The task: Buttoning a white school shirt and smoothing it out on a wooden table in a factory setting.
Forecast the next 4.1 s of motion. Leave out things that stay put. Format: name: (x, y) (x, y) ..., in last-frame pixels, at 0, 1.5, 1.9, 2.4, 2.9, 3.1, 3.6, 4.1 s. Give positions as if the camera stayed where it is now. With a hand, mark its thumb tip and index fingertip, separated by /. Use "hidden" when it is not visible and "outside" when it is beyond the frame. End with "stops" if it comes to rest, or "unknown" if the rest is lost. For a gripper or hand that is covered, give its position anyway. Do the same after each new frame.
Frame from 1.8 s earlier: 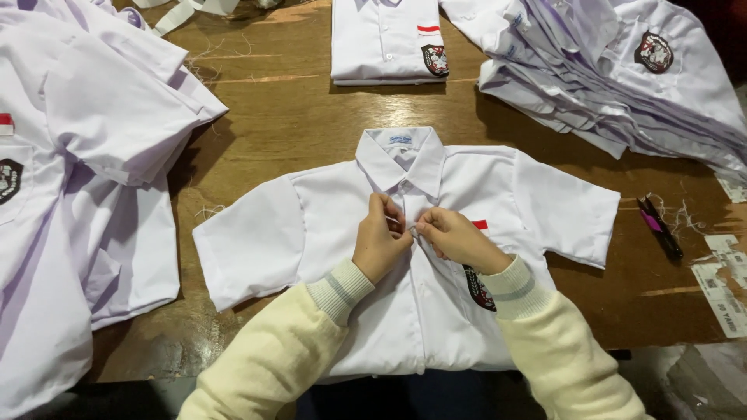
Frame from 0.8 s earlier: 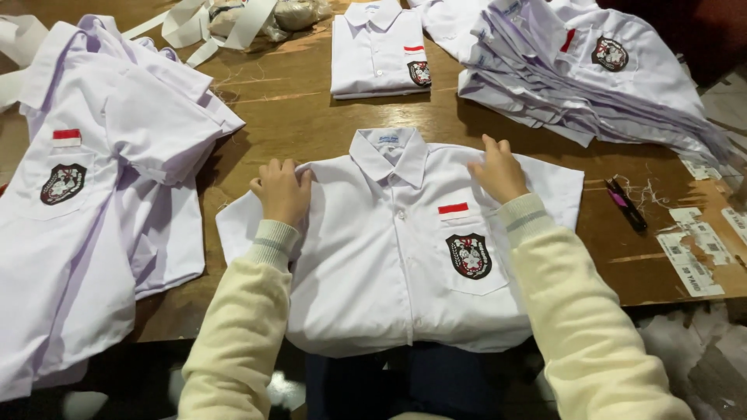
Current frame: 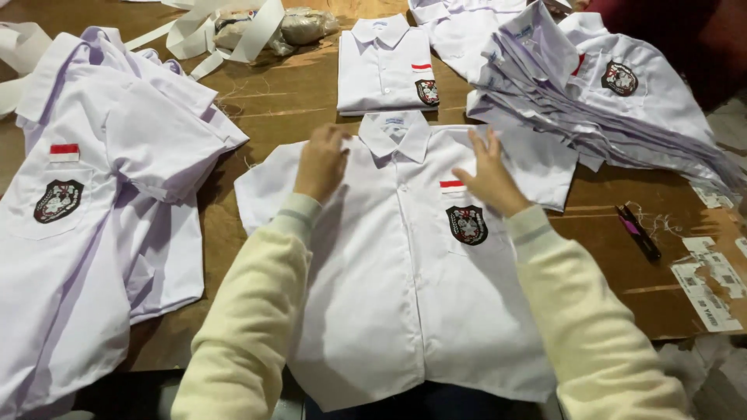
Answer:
left hand: (347, 152)/(348, 138) (400, 243)/(393, 234) (400, 243)/(395, 237) (401, 237)/(398, 228) (406, 228)/(402, 227) stops
right hand: (452, 174)/(468, 133) (414, 231)/(420, 228) (400, 239)/(416, 236) (411, 230)/(417, 230) (416, 229)/(415, 226) stops

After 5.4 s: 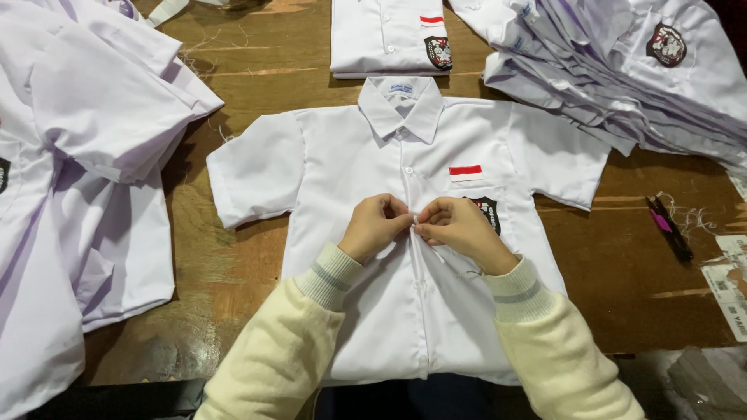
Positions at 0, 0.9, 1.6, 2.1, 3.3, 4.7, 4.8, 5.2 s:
white short-sleeved school shirt: (414, 236) (415, 237) (415, 236) (414, 236) (416, 236) (417, 240) (416, 241) (417, 255)
left hand: (411, 222)/(407, 218) (406, 219)/(404, 216) (416, 222)/(398, 206) (408, 222)/(391, 204) (414, 220)/(389, 201) (415, 218)/(408, 193) (400, 196)/(405, 181) (406, 208)/(409, 182)
right hand: (414, 232)/(419, 221) (416, 233)/(418, 223) (417, 231)/(418, 221) (418, 226)/(417, 222) (420, 218)/(423, 224) (422, 212)/(427, 223) (424, 204)/(428, 217) (404, 295)/(402, 258)

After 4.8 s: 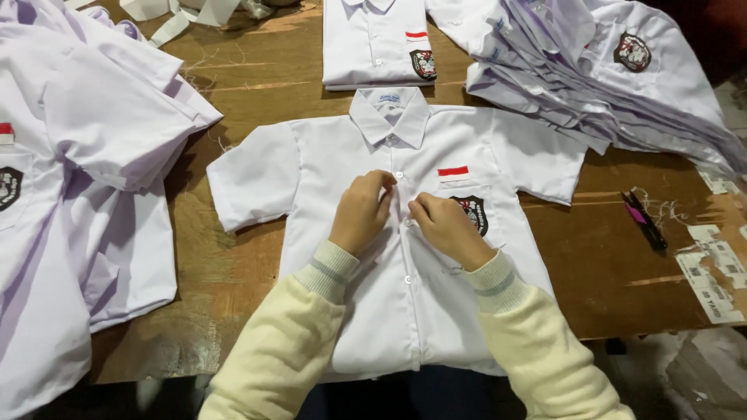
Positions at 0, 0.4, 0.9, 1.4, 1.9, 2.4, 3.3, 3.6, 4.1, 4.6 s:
left hand: (389, 195)/(393, 181) (395, 207)/(398, 184) (410, 179)/(406, 167) (401, 168)/(404, 147) (369, 160)/(377, 140) (388, 202)/(400, 180) (401, 204)/(398, 172) (403, 228)/(397, 226) (401, 235)/(399, 212) (407, 244)/(401, 196)
right hand: (411, 202)/(415, 214) (395, 287)/(392, 252) (397, 298)/(391, 262) (392, 313)/(393, 270) (409, 302)/(399, 265) (400, 309)/(389, 286) (407, 260)/(406, 231) (406, 261)/(408, 233) (406, 266)/(401, 230) (427, 239)/(414, 217)

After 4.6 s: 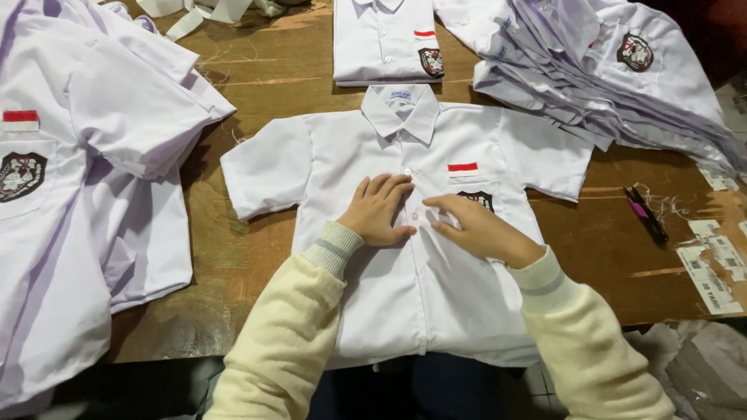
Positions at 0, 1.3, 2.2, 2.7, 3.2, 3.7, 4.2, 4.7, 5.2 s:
white short-sleeved school shirt: (416, 228) (415, 231) (429, 226) (418, 201) (421, 202) (419, 201) stops
left hand: (415, 232)/(410, 186) (322, 191)/(310, 206) (306, 138)/(280, 123) (310, 125)/(291, 124) (340, 125)/(331, 104) (411, 179)/(398, 147) (411, 186)/(409, 152) (417, 197)/(409, 152) (411, 183)/(424, 157)
right hand: (436, 225)/(423, 205) (513, 205)/(528, 179) (547, 126)/(549, 133) (514, 119)/(525, 127) (495, 124)/(525, 101) (420, 167)/(425, 143) (415, 199)/(435, 203) (426, 185)/(434, 201) (411, 241)/(427, 241)

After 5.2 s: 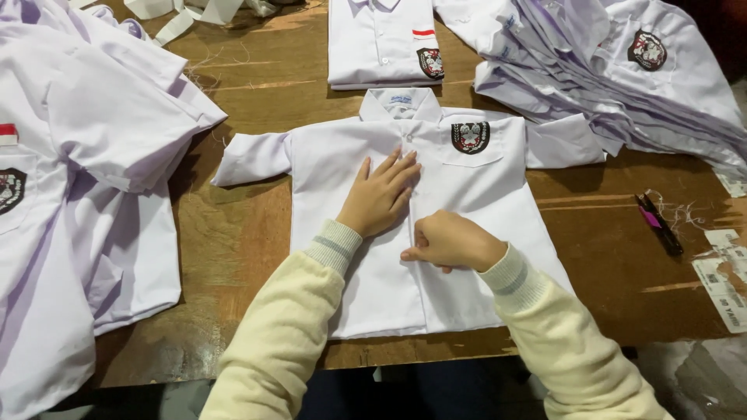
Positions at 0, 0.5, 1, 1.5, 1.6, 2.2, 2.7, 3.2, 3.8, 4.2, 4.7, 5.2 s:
left hand: (408, 193)/(422, 165) (406, 193)/(415, 158) (397, 187)/(394, 187) (407, 190)/(403, 187) stops
right hand: (408, 256)/(425, 255) (424, 244)/(433, 254) (403, 198)/(419, 189) (424, 191)/(422, 186) (423, 191)/(422, 186) (419, 192)/(417, 186) (417, 187)/(418, 185) (418, 186)/(419, 186) (418, 187)/(418, 186) (418, 186)/(417, 184) (418, 188)/(417, 184) (413, 194)/(414, 184)

